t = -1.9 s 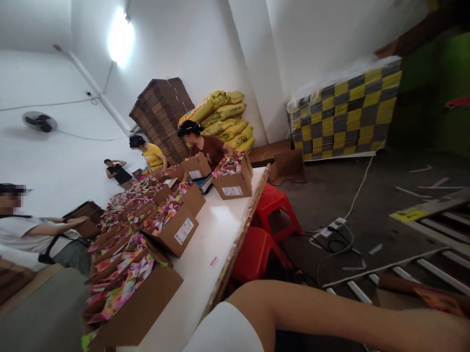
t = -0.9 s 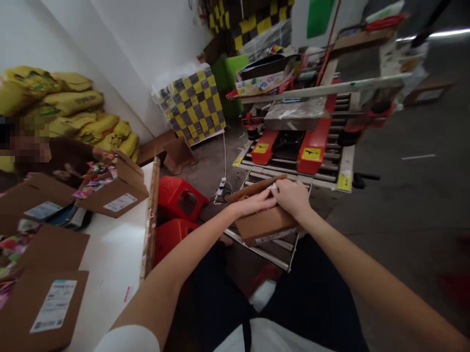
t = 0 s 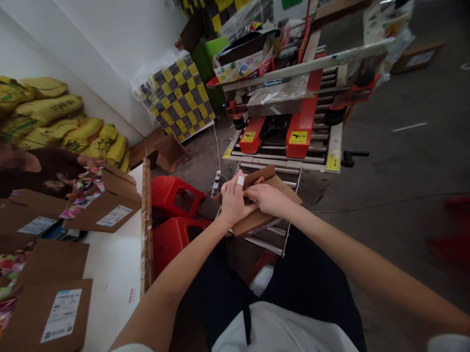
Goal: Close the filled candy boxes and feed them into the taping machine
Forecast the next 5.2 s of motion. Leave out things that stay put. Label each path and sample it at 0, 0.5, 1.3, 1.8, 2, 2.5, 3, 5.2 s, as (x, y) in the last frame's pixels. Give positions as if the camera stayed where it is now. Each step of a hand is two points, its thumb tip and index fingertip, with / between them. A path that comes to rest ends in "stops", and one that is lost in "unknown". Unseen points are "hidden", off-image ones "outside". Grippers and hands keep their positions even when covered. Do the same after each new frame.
cardboard candy box: (258, 202) (260, 205) (259, 205) (260, 210) (258, 203) (259, 172) (257, 143) hidden
cardboard candy box: (104, 203) (104, 203) (104, 203) (104, 203) (104, 203) (104, 203) (104, 203) (250, 215)
left hand: (257, 202)/(242, 176) (247, 206)/(230, 181) (246, 207)/(229, 184) (248, 212)/(241, 203) (253, 207)/(240, 195) (240, 191)/(243, 187) (118, 221)/(104, 219) (228, 211)/(213, 188)
right hand: (251, 199)/(240, 200) (246, 198)/(246, 200) (243, 198)/(239, 191) (257, 205)/(248, 197) (254, 205)/(249, 187) (258, 192)/(252, 174) (237, 219)/(231, 213) (296, 216)/(297, 190)

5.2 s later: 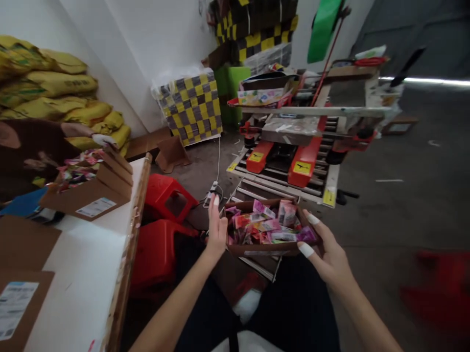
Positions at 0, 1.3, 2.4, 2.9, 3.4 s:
cardboard candy box: (266, 228) (255, 226) (259, 223) (261, 225) (262, 231)
left hand: (234, 221)/(223, 195) (253, 227)/(255, 214) (256, 234)/(257, 224) (255, 232)/(236, 204) (255, 238)/(251, 234)
right hand: (300, 239)/(304, 214) (275, 222)/(263, 217) (265, 223)/(256, 209) (259, 222)/(258, 217) (276, 221)/(273, 210)

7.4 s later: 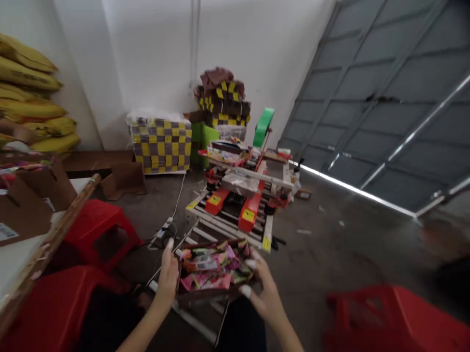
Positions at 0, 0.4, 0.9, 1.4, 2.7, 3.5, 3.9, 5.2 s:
cardboard candy box: (214, 271) (226, 258) (231, 255) (223, 260) (218, 258) (224, 263) (227, 250) (228, 207)
cardboard candy box: (18, 207) (18, 207) (18, 207) (18, 207) (18, 207) (18, 207) (18, 207) outside
right hand: (244, 283)/(246, 265) (231, 274)/(230, 256) (229, 269)/(232, 263) (227, 260)/(231, 259) (224, 252)/(218, 246) (221, 268)/(218, 262) (225, 255)/(222, 240) unknown

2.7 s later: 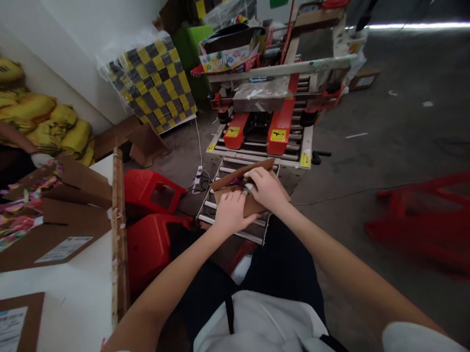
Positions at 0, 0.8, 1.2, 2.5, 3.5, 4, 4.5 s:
cardboard candy box: (246, 191) (253, 193) (254, 181) (245, 135) hidden hidden hidden
cardboard candy box: (55, 233) (55, 233) (55, 233) (32, 240) outside (139, 272) (257, 205)
left hand: (259, 216)/(246, 197) (258, 213)/(234, 183) (255, 205)/(239, 182) (42, 240)/(32, 237) outside unknown
right hand: (252, 184)/(245, 180) (252, 199)/(247, 194) (253, 186)/(247, 174) unknown

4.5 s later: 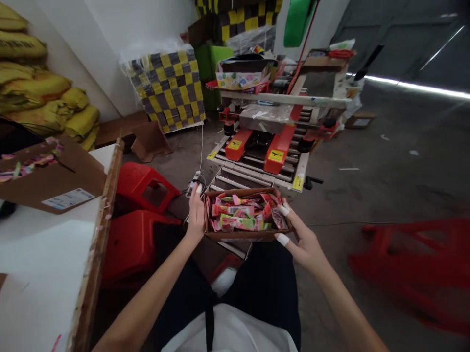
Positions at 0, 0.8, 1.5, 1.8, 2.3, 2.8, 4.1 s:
cardboard candy box: (244, 215) (242, 213) (238, 217) (239, 215) (239, 217) (234, 221) (235, 175)
left hand: (209, 206)/(203, 184) (242, 202)/(249, 202) (234, 221)/(229, 216) (236, 220)/(230, 218) (234, 217)/(238, 205) (236, 215)/(239, 205) (234, 220)/(224, 199)
right hand: (276, 231)/(279, 206) (259, 210)/(255, 210) (247, 217)/(245, 216) (243, 212)/(244, 215) (246, 212)/(239, 210) (244, 211)/(246, 188) (243, 196)/(240, 175)

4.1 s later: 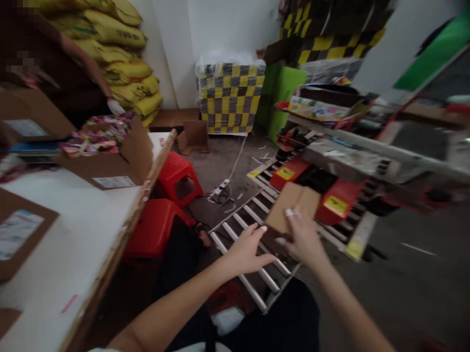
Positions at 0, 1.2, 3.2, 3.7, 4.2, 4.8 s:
cardboard candy box: (21, 233) (69, 224) (279, 246) (268, 239) (272, 245) (275, 241)
left hand: (276, 264)/(268, 231) (25, 214)/(21, 216) (241, 221)/(238, 200) (282, 272)/(289, 254) (282, 238)/(282, 245) (272, 258)/(261, 245)
right hand: (285, 234)/(290, 209) (204, 257)/(200, 243) (323, 271)/(335, 248) (294, 273)/(290, 256) (297, 273)/(289, 248) (299, 253)/(297, 244)

